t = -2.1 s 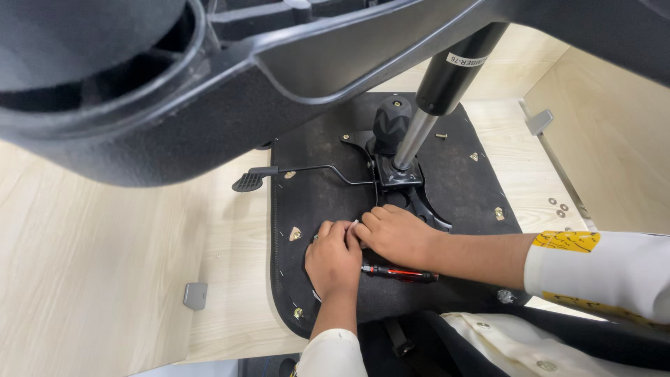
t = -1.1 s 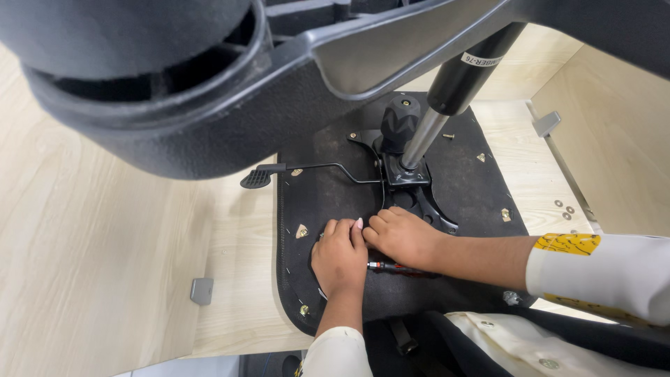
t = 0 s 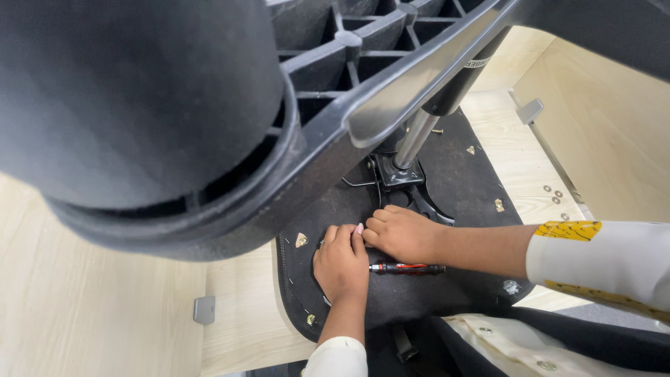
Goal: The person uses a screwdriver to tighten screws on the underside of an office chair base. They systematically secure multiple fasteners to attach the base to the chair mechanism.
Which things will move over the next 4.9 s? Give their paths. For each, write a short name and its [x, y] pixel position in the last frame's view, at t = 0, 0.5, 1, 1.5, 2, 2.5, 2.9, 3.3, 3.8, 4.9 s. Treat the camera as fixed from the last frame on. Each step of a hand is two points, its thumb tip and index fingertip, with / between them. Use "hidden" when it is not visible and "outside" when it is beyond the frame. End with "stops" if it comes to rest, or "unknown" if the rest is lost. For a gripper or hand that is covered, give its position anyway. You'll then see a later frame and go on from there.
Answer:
small brass screw: hidden hidden [372, 237] [372, 237] [372, 237] [380, 223] [374, 238] hidden hidden hidden
left hand: [358, 228]/[355, 234] [355, 228]/[354, 233] [357, 240]/[355, 232] [358, 243]/[356, 233] [362, 245]/[363, 233] [364, 246]/[365, 233] [368, 239]/[364, 234] [360, 234]/[359, 231] [359, 234]/[353, 232] [351, 224]/[352, 241]
right hand: [377, 244]/[370, 237] [368, 240]/[379, 229] [378, 244]/[379, 233] [372, 246]/[379, 236] [382, 250]/[370, 231] [388, 221]/[379, 215] [381, 238]/[374, 233] [386, 242]/[370, 234] [385, 245]/[372, 234] [370, 250]/[381, 236]

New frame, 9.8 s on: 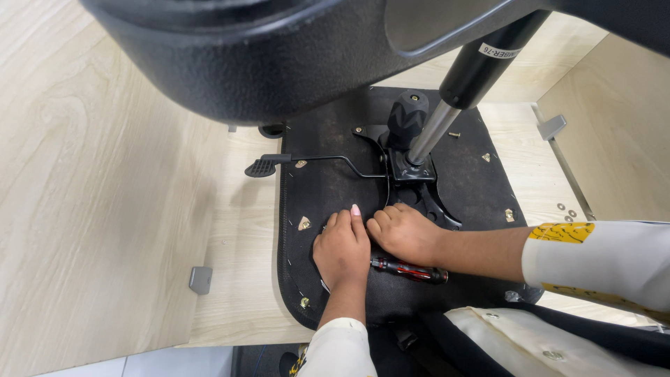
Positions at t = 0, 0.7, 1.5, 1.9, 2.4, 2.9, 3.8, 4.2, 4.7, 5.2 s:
small brass screw: hidden hidden hidden hidden hidden [379, 235] [460, 190] [458, 192] stops
left hand: [354, 209]/[353, 227] [353, 210]/[353, 228] [353, 210]/[353, 229] [356, 211]/[355, 228] [363, 220]/[361, 227] [368, 225]/[359, 230] [372, 226]/[368, 228] [366, 224]/[365, 228] [369, 227]/[373, 224] [367, 225]/[375, 221]
right hand: [382, 236]/[384, 232] [380, 238]/[380, 231] [375, 238]/[381, 230] [385, 237]/[379, 230] [386, 241]/[380, 235] [394, 243]/[386, 236] [466, 187]/[455, 197] [462, 191]/[455, 200] stops

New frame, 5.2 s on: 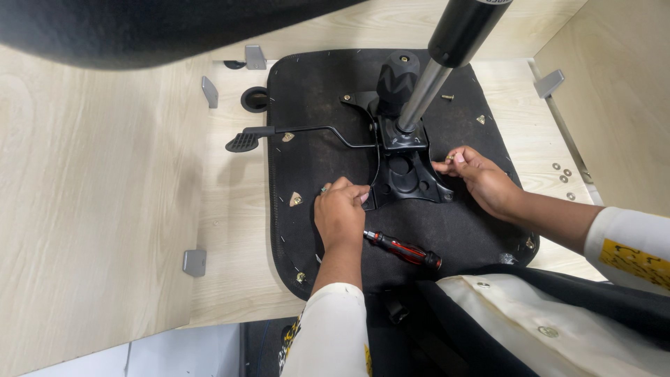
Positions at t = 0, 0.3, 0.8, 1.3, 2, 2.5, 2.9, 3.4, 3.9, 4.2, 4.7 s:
small brass screw: [450, 158] [451, 158] [440, 160] hidden hidden hidden hidden [368, 197] hidden hidden hidden
left hand: [359, 195]/[368, 191] [360, 191]/[368, 190] [365, 192]/[366, 190] [363, 192]/[362, 188] [358, 189]/[361, 186] [354, 191]/[357, 186] [355, 188]/[355, 183] [352, 183]/[352, 178] stops
right hand: [457, 153]/[444, 162] [456, 153]/[445, 161] [447, 163]/[443, 161] [377, 200]/[370, 191] [377, 208]/[371, 198] [372, 211]/[369, 199] [362, 204]/[370, 195] [364, 207]/[374, 187] [371, 207]/[362, 201] [374, 204]/[354, 193] [363, 203]/[367, 195]

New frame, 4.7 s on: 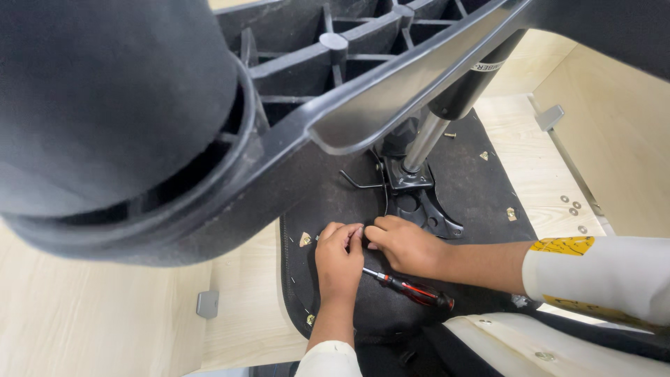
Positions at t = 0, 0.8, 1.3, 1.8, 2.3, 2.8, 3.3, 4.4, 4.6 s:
right hand: [372, 248]/[376, 241] [386, 252]/[374, 245] [366, 250]/[380, 240] [386, 253]/[376, 245] [374, 249]/[376, 239] [387, 254]/[383, 245] [366, 247]/[383, 243] [365, 248]/[380, 238] [372, 255]/[383, 234]

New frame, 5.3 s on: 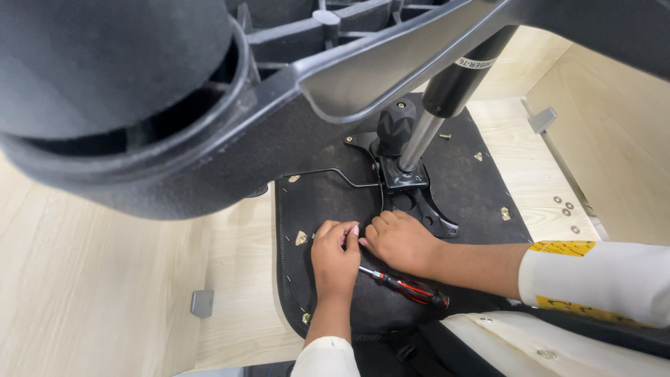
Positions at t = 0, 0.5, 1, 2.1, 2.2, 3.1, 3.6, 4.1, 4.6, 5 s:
right hand: [365, 245]/[378, 239] [390, 256]/[373, 242] [367, 244]/[378, 240] [369, 252]/[374, 235] [372, 249]/[372, 239] [373, 250]/[373, 241] [368, 244]/[368, 236] stops

